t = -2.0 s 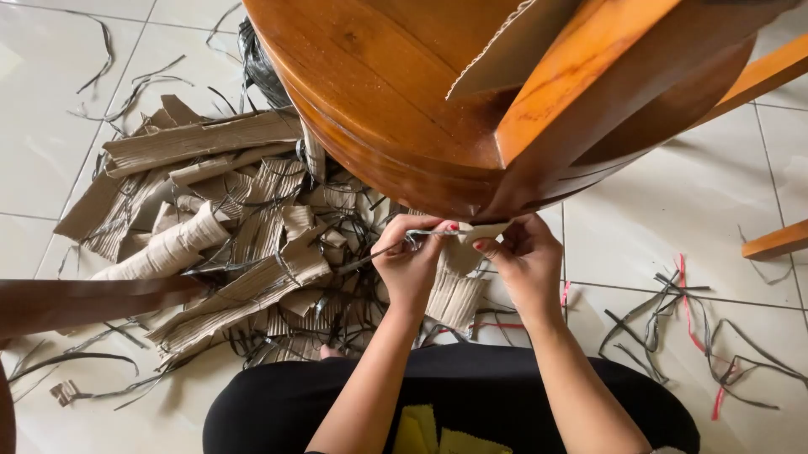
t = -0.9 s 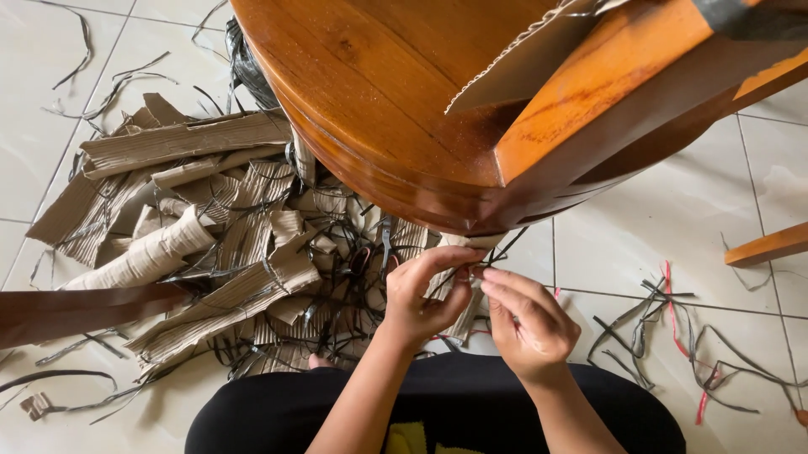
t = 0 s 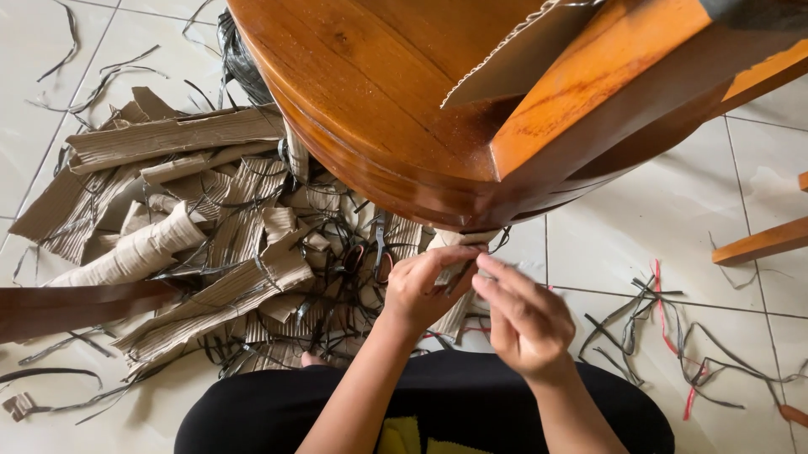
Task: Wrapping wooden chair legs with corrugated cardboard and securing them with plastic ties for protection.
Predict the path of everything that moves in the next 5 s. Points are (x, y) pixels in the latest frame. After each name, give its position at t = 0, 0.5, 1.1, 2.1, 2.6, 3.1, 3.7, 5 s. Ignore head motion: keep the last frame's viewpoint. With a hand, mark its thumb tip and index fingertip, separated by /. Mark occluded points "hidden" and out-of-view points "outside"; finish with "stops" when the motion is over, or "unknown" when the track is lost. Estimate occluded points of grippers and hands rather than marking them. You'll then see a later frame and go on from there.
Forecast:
black plastic tie: (484, 259) (485, 262) (465, 266) (474, 264) (478, 264) (483, 263) (490, 260) (468, 264)
left hand: (475, 273)/(470, 253) (478, 258)/(475, 243) (441, 254)/(453, 254) (458, 286)/(460, 284) (461, 279)/(463, 280) (460, 268)/(464, 267) (461, 263)/(467, 270) (453, 248)/(442, 248)
right hand: (487, 288)/(479, 281) (497, 259)/(491, 256) (473, 273)/(474, 268) (483, 251)/(489, 270) (472, 280)/(474, 276) (479, 261)/(483, 274) (511, 256)/(499, 269) (488, 279)/(479, 292)

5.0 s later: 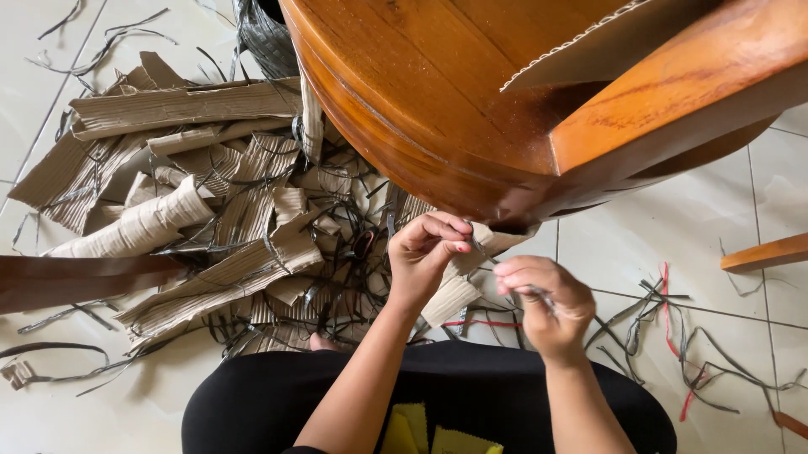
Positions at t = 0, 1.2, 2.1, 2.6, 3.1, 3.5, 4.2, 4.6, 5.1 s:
black plastic tie: (490, 259) (497, 269) (507, 247) (505, 257) (478, 236) (476, 249) (482, 242) (485, 242) (493, 243)
left hand: (473, 242)/(461, 241) (478, 245)/(472, 249) (510, 254)/(494, 236) (499, 254)/(494, 252) (492, 248)/(481, 255) (490, 250)/(488, 250) (478, 249)/(453, 244) (472, 240)/(443, 247) (485, 259)/(469, 218)
right hand: (512, 276)/(501, 288) (490, 304)/(479, 302) (540, 243)/(518, 249) (537, 306)/(522, 298) (484, 254)/(469, 259) (491, 251)/(492, 255) (490, 247)/(484, 246) (495, 242)/(488, 251) (488, 256)/(489, 263)

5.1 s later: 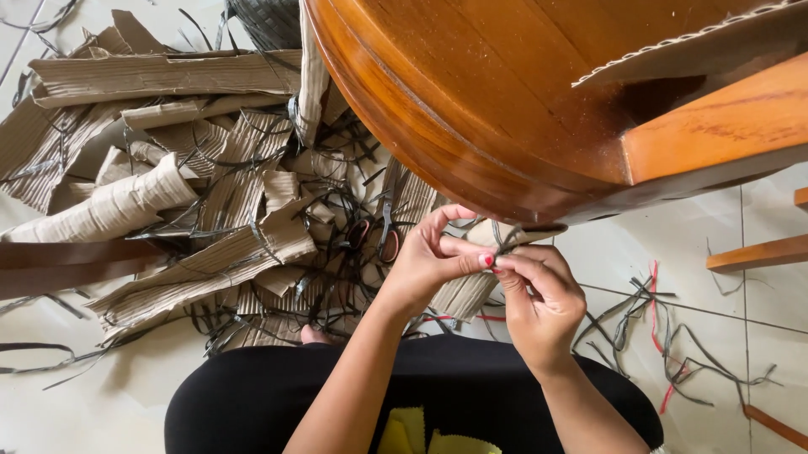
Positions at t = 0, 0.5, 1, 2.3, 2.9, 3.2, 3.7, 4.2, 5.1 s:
black plastic tie: hidden hidden hidden (392, 320) (450, 310) (515, 280) (507, 275) (497, 265) (495, 283)
left hand: (490, 259)/(472, 215) (487, 244)/(457, 223) (467, 226)/(439, 214) (516, 444)/(503, 414) (503, 400)/(474, 407) (451, 314)/(441, 332) (454, 210)/(461, 192) (453, 262)/(454, 256) (494, 283)/(496, 284)
right hand: (496, 257)/(497, 265) (495, 251)/(503, 263) (517, 249)/(542, 246) (389, 329)/(380, 320) (492, 333)/(471, 333) (591, 316)/(572, 295) (529, 250)/(507, 254) (520, 267)/(506, 263) (483, 308)/(483, 301)

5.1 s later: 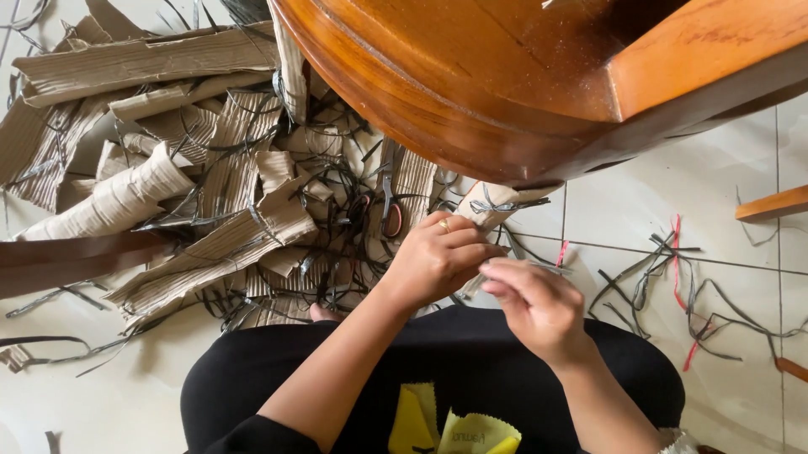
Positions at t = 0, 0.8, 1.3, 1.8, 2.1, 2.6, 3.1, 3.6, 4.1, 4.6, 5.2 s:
black plastic tie: (495, 250) (491, 258) (477, 235) (470, 230) (477, 223) (463, 231) (474, 233) (466, 243) (469, 238) (469, 234) (466, 232)
left hand: (493, 250)/(497, 250) (482, 259)/(485, 261) (416, 213)/(435, 228) (404, 181)/(418, 195) (450, 213)/(451, 225) (463, 219)/(466, 222) (462, 225)/(463, 219) (470, 226)/(471, 216) (463, 231)/(460, 227) (462, 233)/(462, 238) (460, 238)/(457, 239)
right hand: (483, 277)/(483, 270) (501, 264)/(491, 250) (522, 233)/(506, 252) (497, 263)/(505, 269) (500, 243)/(511, 252) (434, 268)/(441, 271) (488, 242)/(479, 245) (472, 244)/(467, 248) (463, 250)/(462, 255) (469, 237)/(468, 234) (473, 237)/(478, 231)

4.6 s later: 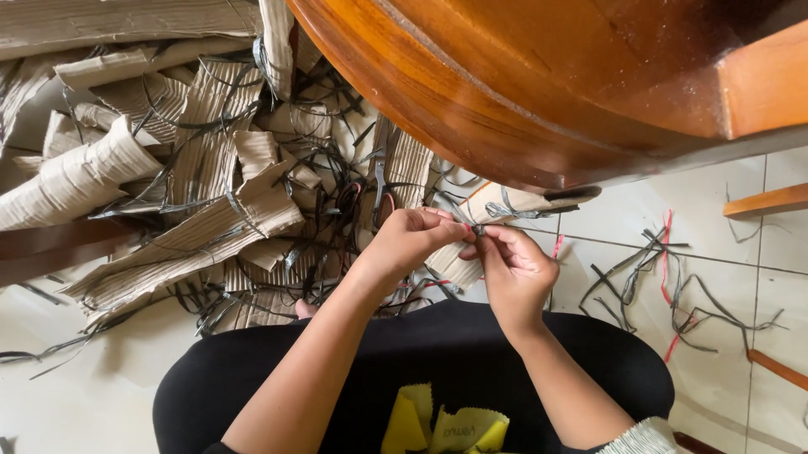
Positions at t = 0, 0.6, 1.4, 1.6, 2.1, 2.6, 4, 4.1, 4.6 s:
black plastic tie: hidden hidden hidden hidden hidden (409, 293) (467, 249) (469, 250) (490, 248)
left hand: (470, 231)/(468, 235) (469, 237)/(464, 237) (464, 226)/(464, 223) (460, 219)/(461, 219) (461, 223)/(464, 216) (392, 341)/(388, 345) (441, 238)/(444, 209) (442, 236)/(446, 203) (448, 238)/(449, 197)
right hand: (477, 235)/(477, 232) (481, 236)/(486, 228) (481, 243)/(489, 237) (495, 243)/(495, 242) (534, 223)/(535, 230) (420, 311)/(412, 295) (475, 235)/(478, 229) (477, 233)/(484, 224) (506, 224)/(506, 227)

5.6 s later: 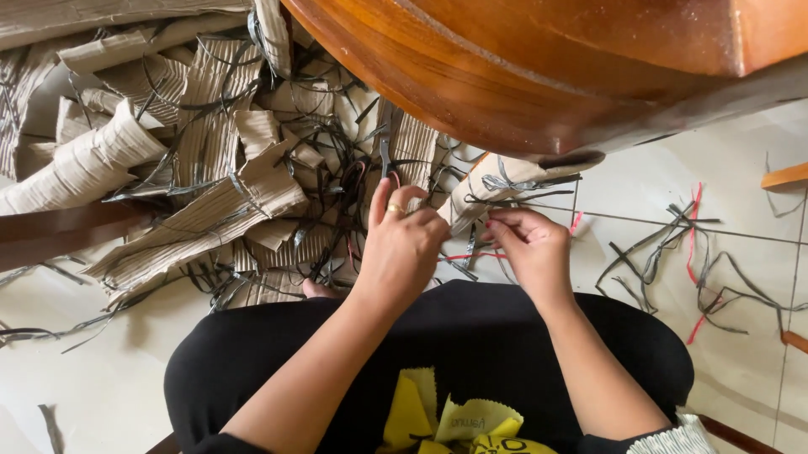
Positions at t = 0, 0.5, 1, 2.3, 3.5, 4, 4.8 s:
left hand: (446, 235)/(441, 235) (471, 239)/(480, 235) (462, 224)/(470, 217) (415, 225)/(429, 230) (475, 216)/(475, 222) (478, 218)/(478, 218) (482, 220)/(479, 219)
right hand: (488, 224)/(486, 217) (468, 251)/(464, 251) (486, 227)/(478, 232) (501, 226)/(494, 215) (506, 238)/(498, 236) (498, 234)/(491, 242) (484, 221)/(483, 215)

